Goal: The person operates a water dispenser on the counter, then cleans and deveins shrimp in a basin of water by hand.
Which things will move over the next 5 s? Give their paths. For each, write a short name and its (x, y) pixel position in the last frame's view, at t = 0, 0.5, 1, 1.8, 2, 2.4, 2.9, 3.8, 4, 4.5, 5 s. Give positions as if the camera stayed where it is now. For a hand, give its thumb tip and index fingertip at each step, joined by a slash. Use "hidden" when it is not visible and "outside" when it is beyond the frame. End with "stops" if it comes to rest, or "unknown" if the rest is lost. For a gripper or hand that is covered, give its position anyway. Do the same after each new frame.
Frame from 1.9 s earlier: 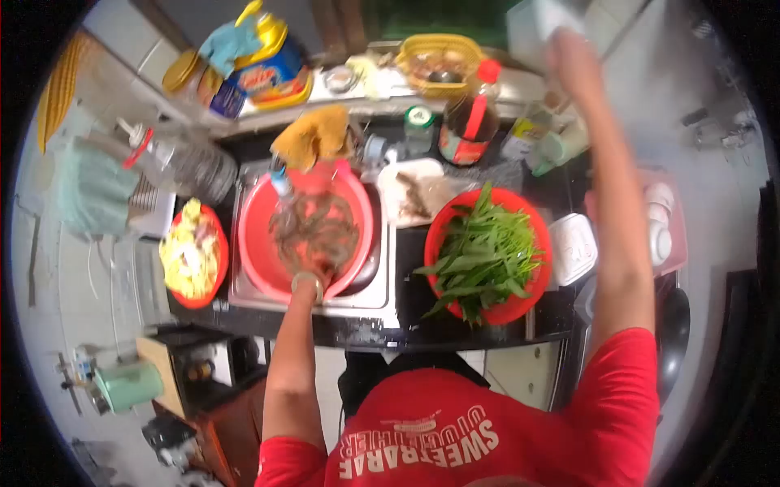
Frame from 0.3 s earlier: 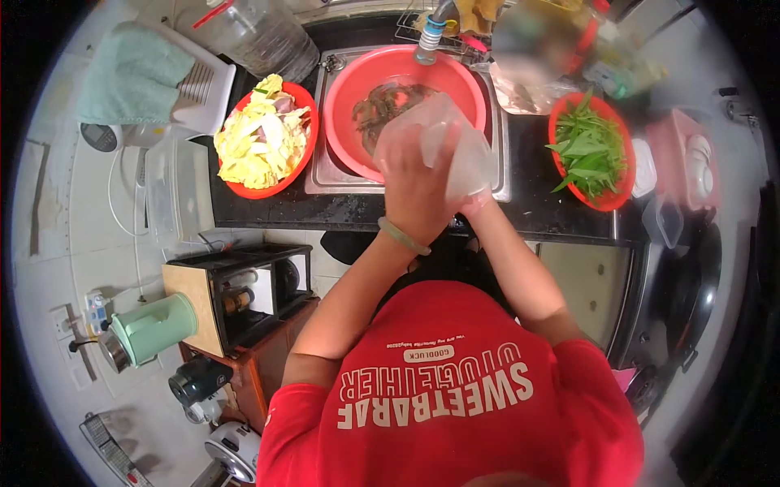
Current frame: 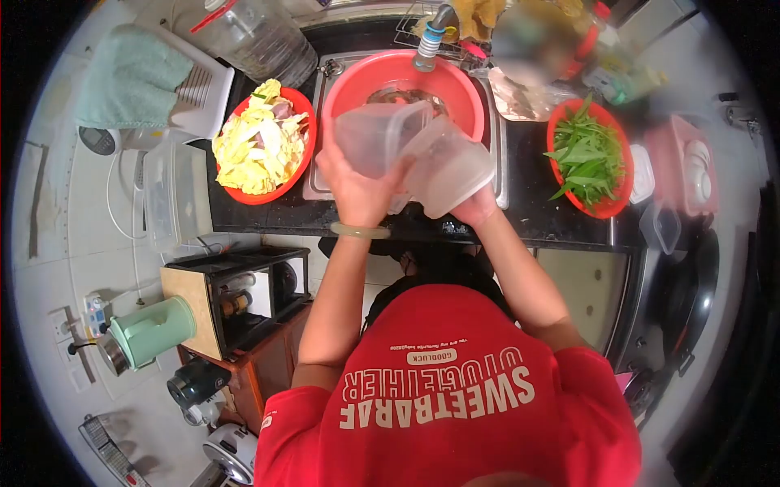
clear tub with white lid: (451, 170) (489, 136) (662, 16) (605, 22) (605, 22) (605, 22) hidden hidden hidden hidden hidden
small square clear plastic container: (380, 139) (398, 159) (363, 191) (317, 243) (321, 227) (331, 205) stops
large rectangular clear plastic box: (179, 195) (179, 195) (179, 195) (179, 195) (179, 195) (179, 195) (179, 195) (181, 193) (176, 196) (167, 259) (211, 313)
large rectangular clear plastic lid: (163, 194) (163, 194) (163, 194) (163, 194) (163, 194) (163, 194) (163, 194) (233, 168) (284, 168) (398, 191) (446, 228)
left hand: (408, 163)/(335, 120) (366, 162)/(349, 156) (326, 207)/(335, 203) (291, 270)/(299, 265) (291, 244)/(298, 242) (281, 235)/(275, 220) (150, 240)/(151, 233) (161, 220)/(161, 224) (159, 225)/(157, 226) (145, 291)/(141, 287) (179, 343)/(168, 338)
right hand: (472, 142)/(439, 136) (518, 139)/(507, 135) (687, 46)/(679, 40) (639, 32)/(643, 29) (651, 9)/(656, 7) (334, 103)/(333, 81) (162, 210)/(175, 186) (235, 172)/(248, 148) (299, 169)/(316, 148) (441, 204)/(447, 186) (489, 236)/(488, 220)

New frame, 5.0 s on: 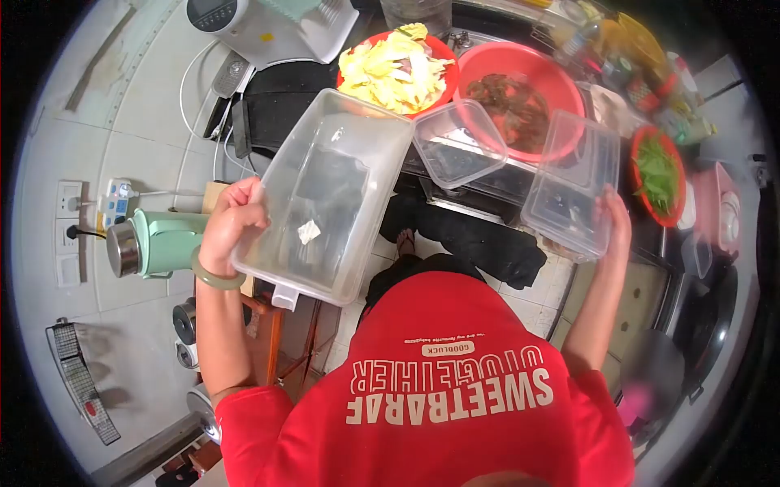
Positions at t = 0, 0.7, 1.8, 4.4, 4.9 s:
large rectangular clear plastic box: (325, 195) (371, 181) (352, 172) (220, 98) (220, 98)
large rectangular clear plastic lid: (572, 185) (579, 209) (559, 195) hidden (539, 133)
left hand: (262, 219)/(250, 207) (303, 189)/(292, 176) (290, 190)/(276, 180) (133, 144)/(116, 176) (217, 51)/(194, 35)
right hand: (610, 194)/(605, 185) (609, 221)/(606, 215) (592, 203)/(588, 196) unknown

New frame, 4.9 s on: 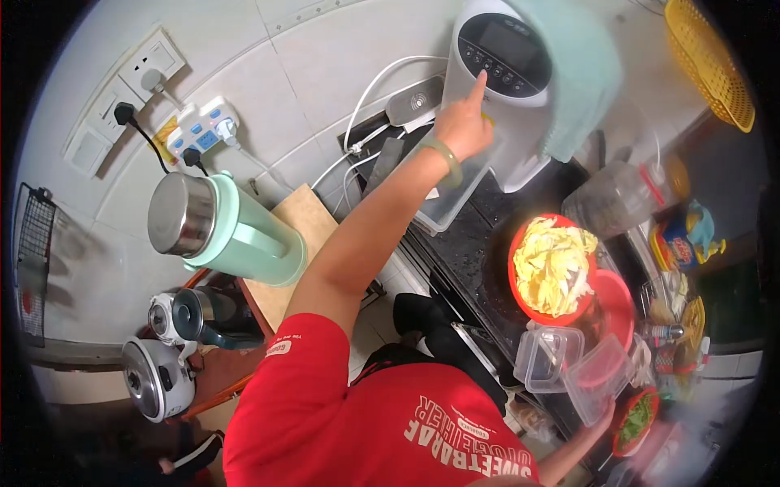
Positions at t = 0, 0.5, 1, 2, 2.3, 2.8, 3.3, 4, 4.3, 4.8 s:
left hand: (482, 122)/(478, 72) (507, 129)/(502, 78) (495, 131)/(480, 81) (510, 130)/(497, 79) (514, 133)/(502, 80) (501, 131)/(482, 82) (513, 128)/(497, 78) (513, 130)/(502, 79) (509, 129)/(493, 79) (505, 125)/(486, 76)

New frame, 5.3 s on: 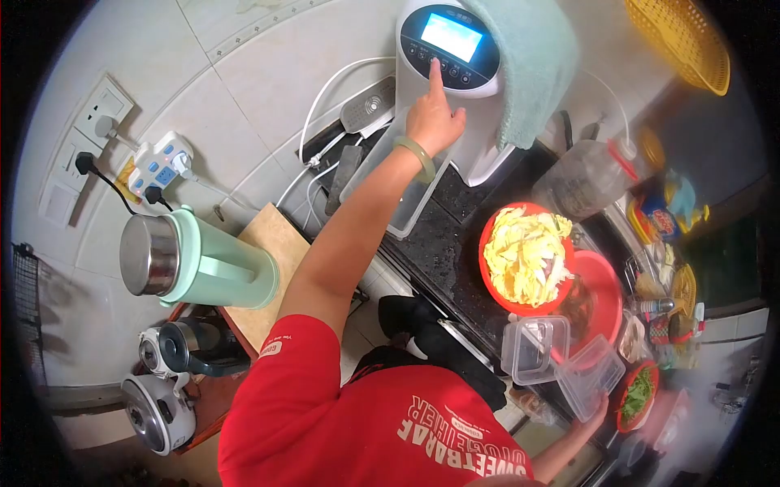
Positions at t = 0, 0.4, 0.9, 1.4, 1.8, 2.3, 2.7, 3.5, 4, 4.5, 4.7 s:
small square clear plastic container: (536, 348) (536, 348) (536, 348) (536, 348) (536, 348) (536, 348) (538, 349) (508, 337) (508, 342) (516, 349) (516, 349)
large rectangular clear plastic lid: (590, 377) (590, 378) (606, 379) (578, 291) (408, 198) (400, 171) (402, 178) stops
left hand: (460, 113)/(430, 66) (460, 117)/(430, 68) (379, 215)/(328, 200) (365, 199)/(336, 185) (338, 220)/(334, 211) (381, 218)/(358, 200) (396, 262)/(376, 238) (517, 356)/(517, 332) stops
right hand: (606, 394)/(601, 385) (605, 395)/(600, 386) (619, 398)/(616, 389) (603, 328)/(606, 313) (434, 186)/(433, 173) (446, 192)/(456, 178) (580, 343)/(582, 337) (595, 356)/(594, 351) (570, 342)/(569, 335) (569, 333)/(566, 332) (582, 328)/(577, 327)

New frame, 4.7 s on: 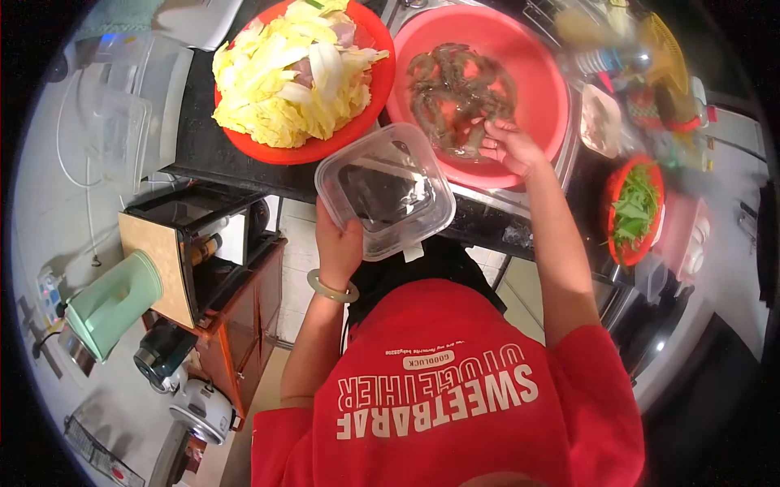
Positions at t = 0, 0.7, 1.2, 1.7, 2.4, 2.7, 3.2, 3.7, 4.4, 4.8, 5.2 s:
raw grey shrimp: (485, 134) (383, 218) (383, 218) (383, 218) (383, 218) (383, 218) (383, 218) hidden hidden hidden hidden
raw grey shrimp: hidden hidden (446, 136) (483, 118) (370, 187) stops
raw grey shrimp: hidden hidden hidden hidden hidden (469, 146) (477, 134) (478, 132) (531, 120) (534, 129) (540, 133)
right hand: (485, 122)/(476, 124) (467, 120)/(468, 112) (448, 145)/(448, 137) (481, 129)/(466, 100) (471, 156)/(479, 144) (466, 154)/(460, 143) (481, 142)/(471, 113) (505, 132)/(500, 111) (553, 134)/(545, 122) (550, 143)/(541, 134) (555, 148)/(550, 138)

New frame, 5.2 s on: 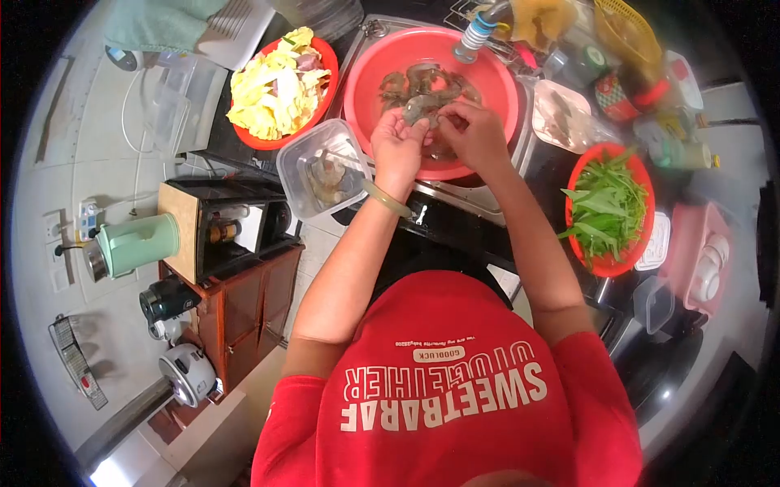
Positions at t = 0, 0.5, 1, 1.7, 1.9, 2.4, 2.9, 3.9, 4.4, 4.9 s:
raw grey shrimp: (423, 106) (373, 104) (343, 174) hidden hidden hidden hidden hidden hidden hidden
raw grey shrimp: hidden hidden hidden (419, 140) (424, 123) (446, 104) (452, 99) stops
left hand: (426, 119)/(420, 111) (373, 118)/(373, 106) (342, 175)/(337, 164) (376, 118)/(384, 98) (405, 119)/(417, 100) (435, 104)/(441, 94) (441, 98)/(443, 89) stops
right hand: (443, 119)/(444, 112) (481, 102)/(478, 95) (445, 157)/(451, 145) (416, 156)/(422, 152) (429, 131)/(424, 134) (449, 108)/(451, 103) (461, 100)/(461, 100) (445, 97)/(448, 95) (452, 94)/(451, 94) (445, 97)/(447, 92)

